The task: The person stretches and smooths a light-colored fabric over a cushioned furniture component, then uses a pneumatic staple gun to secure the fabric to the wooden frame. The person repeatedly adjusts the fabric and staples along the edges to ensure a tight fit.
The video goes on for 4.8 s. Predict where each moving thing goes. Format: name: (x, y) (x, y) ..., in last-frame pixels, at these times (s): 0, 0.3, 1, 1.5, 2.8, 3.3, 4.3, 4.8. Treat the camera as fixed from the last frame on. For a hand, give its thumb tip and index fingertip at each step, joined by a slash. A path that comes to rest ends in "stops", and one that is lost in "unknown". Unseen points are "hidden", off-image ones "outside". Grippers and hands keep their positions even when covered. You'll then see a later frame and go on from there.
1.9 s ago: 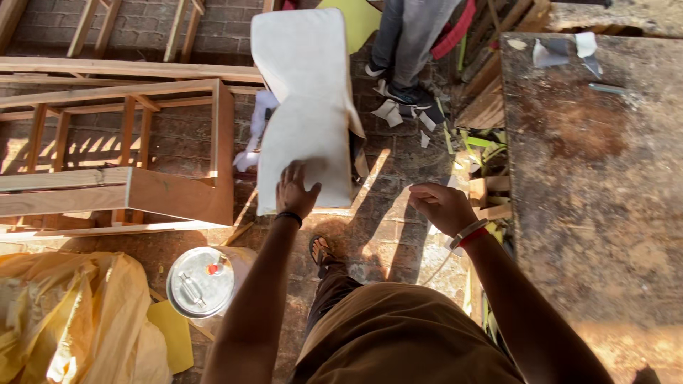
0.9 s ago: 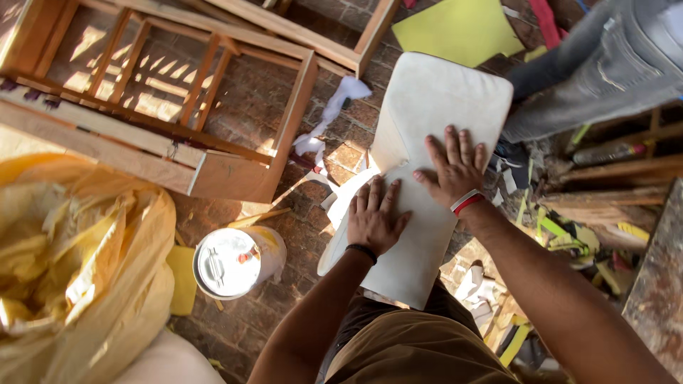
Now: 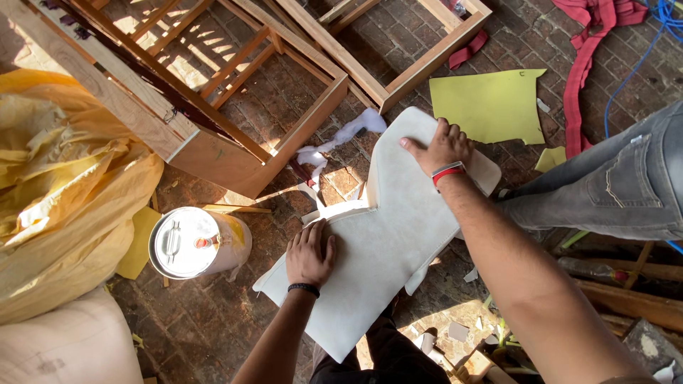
light grey upholstered sofa armrest: (384, 235) (379, 245) (400, 228) (399, 217) (387, 261) (381, 250) (393, 252) (399, 248)
left hand: (330, 237)/(319, 220) (311, 251)/(307, 234) (362, 230)/(340, 204) (428, 228)/(411, 190) (496, 209)/(492, 204) (458, 270)/(462, 259) (436, 276)/(449, 250) (440, 273)/(449, 247)
right hand: (402, 144)/(445, 118) (385, 176)/(418, 140) (397, 239)/(417, 201) (447, 148)/(439, 163) (393, 255)/(412, 226) (422, 304)/(409, 299) (443, 269)/(429, 257) (443, 253)/(426, 245)

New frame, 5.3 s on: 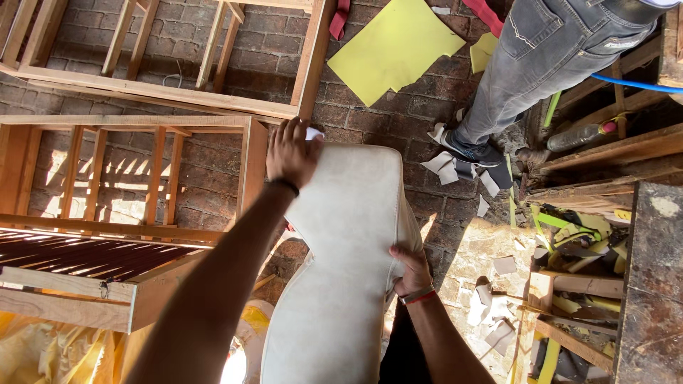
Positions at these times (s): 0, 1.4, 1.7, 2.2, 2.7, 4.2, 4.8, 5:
left hand: (322, 131)/(309, 113) (397, 313)/(402, 287) (393, 301)/(393, 297) (389, 303)/(385, 305) (380, 309)/(383, 305) (386, 303)/(383, 305) (387, 314)/(381, 311) (384, 317)/(377, 316)
right hand: (392, 250)/(394, 230) (407, 270)/(396, 270) (412, 273)/(396, 278) (394, 300)/(402, 304) (394, 310)/(397, 316) (386, 314)/(404, 297) (377, 304)/(392, 316) (375, 308)/(387, 319)

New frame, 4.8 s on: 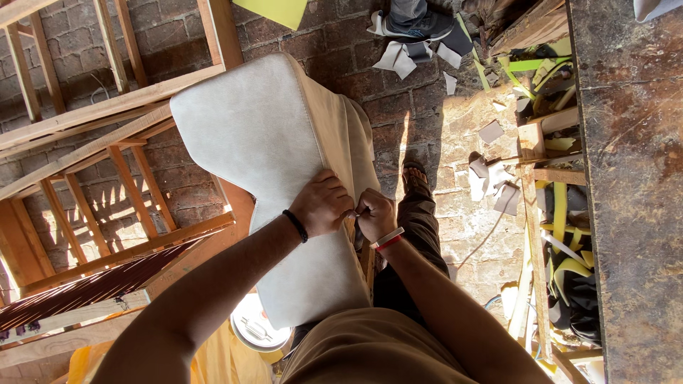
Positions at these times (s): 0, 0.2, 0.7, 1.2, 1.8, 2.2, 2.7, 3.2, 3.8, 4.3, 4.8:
light grey upholstered sofa armrest: (293, 187) (292, 186) (295, 185) (292, 184) (291, 183) (290, 182) (291, 185) (290, 185) (288, 179) (284, 177) (278, 178)
left hand: (352, 211)/(343, 211) (349, 215)/(340, 216) (338, 243)/(349, 230) (343, 207)/(345, 193) (336, 208)/(347, 180) (336, 213)/(342, 183) (361, 235)/(358, 215) (347, 228)/(346, 199) (359, 215)/(355, 213) (362, 204)/(360, 204) (347, 186)/(343, 203)
right hand: (347, 208)/(363, 212) (348, 213)/(360, 218) (370, 214)/(371, 218) (373, 204)/(373, 204) (355, 166)/(359, 165) (362, 200)/(361, 197) (357, 196)/(351, 197) (356, 198)/(353, 194) (356, 198)/(363, 195) (353, 198)/(352, 194) (345, 202)/(348, 192)

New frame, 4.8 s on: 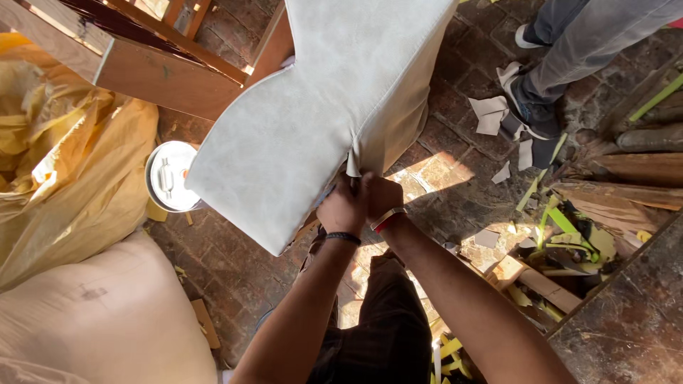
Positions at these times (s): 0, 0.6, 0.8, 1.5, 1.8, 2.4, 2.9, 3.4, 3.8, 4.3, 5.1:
light grey upholstered sofa armrest: (326, 107) (327, 112) (327, 117) (333, 152) (321, 137) (329, 122) (329, 130) (324, 139) (321, 143) (329, 147) (328, 147)
blue pneumatic staple gun: hidden hidden hidden outside outside (406, 256) (375, 218) (370, 230) (368, 227) (361, 232) (377, 230)
left hand: (369, 175)/(350, 183) (356, 183)/(346, 194) (357, 185)/(347, 194) (351, 180)/(349, 189) (360, 189)/(351, 194) (354, 184)/(343, 198) (337, 200)/(329, 210) (330, 201)/(324, 215) (328, 202)/(324, 212) (343, 202)/(325, 197) (322, 190)/(306, 171)
right hand: (350, 184)/(361, 180) (357, 210)/(365, 209) (385, 253)/(392, 256) outside outside (388, 263)/(391, 265) (365, 237)/(362, 229) (360, 246)/(360, 240) (357, 243)/(358, 241) (347, 247)/(345, 236) (362, 247)/(360, 229)

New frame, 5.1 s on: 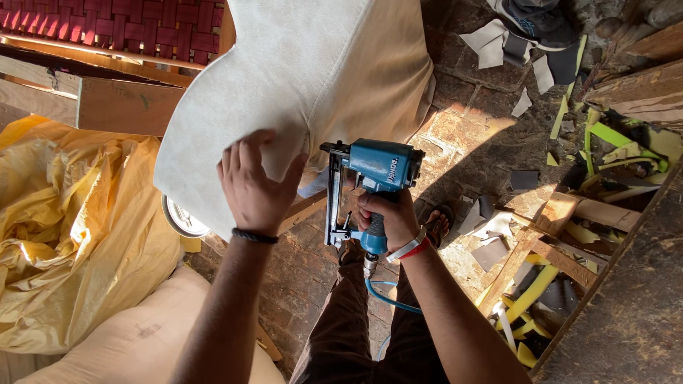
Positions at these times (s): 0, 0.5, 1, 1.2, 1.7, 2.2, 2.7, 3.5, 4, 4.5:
light grey upholstered sofa armrest: (290, 101) (290, 105) (280, 122) (280, 119) (286, 118) (289, 115) (286, 116) (291, 116) (294, 108) (289, 94)
blue pneumatic staple gun: (374, 179) (358, 156) (355, 148) (361, 157) (358, 173) (367, 198) (351, 204) (373, 200) (355, 187) (375, 197)
left hand: (301, 152)/(275, 134) (304, 159)/(281, 103) (303, 167)/(290, 108) (315, 162)/(292, 107) (311, 166)/(294, 111) (305, 166)/(293, 119) (308, 159)/(293, 117) (303, 163)/(289, 119) (301, 163)/(290, 118) (300, 161)/(292, 123)
right hand: (361, 202)/(354, 184) (330, 182)/(343, 166) (326, 165)/(351, 149) (332, 169)/(365, 155) (324, 188)/(342, 173) (354, 221)/(361, 210) (347, 212)/(346, 193) (363, 227)/(351, 202) (366, 200)/(341, 194) (375, 210)/(352, 201)

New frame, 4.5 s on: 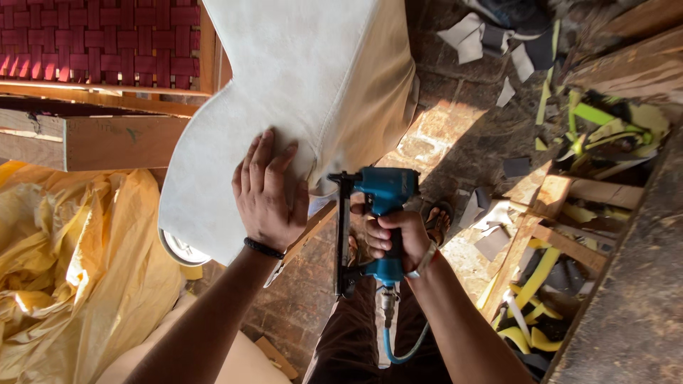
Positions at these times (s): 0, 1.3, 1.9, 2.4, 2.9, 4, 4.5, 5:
light grey upholstered sofa armrest: (286, 117) (261, 104) (261, 104) (265, 95) (201, 208) (150, 296) (206, 264) (226, 270)
blue pneumatic staple gun: (379, 205) outside outside hidden hidden hidden hidden hidden
left hand: (302, 180)/(290, 144) (298, 139)/(272, 73) (281, 100)/(251, 66) (276, 120)/(238, 86) (192, 205)/(201, 197) (164, 299)/(168, 276) (164, 284)/(230, 217) (246, 189)/(273, 165)
right hand: (380, 219)/(356, 212) outside (681, 354)/outside outside (249, 118)/(293, 88) (202, 193)/(214, 192) (256, 177)/(252, 160) (261, 181)/(252, 163)

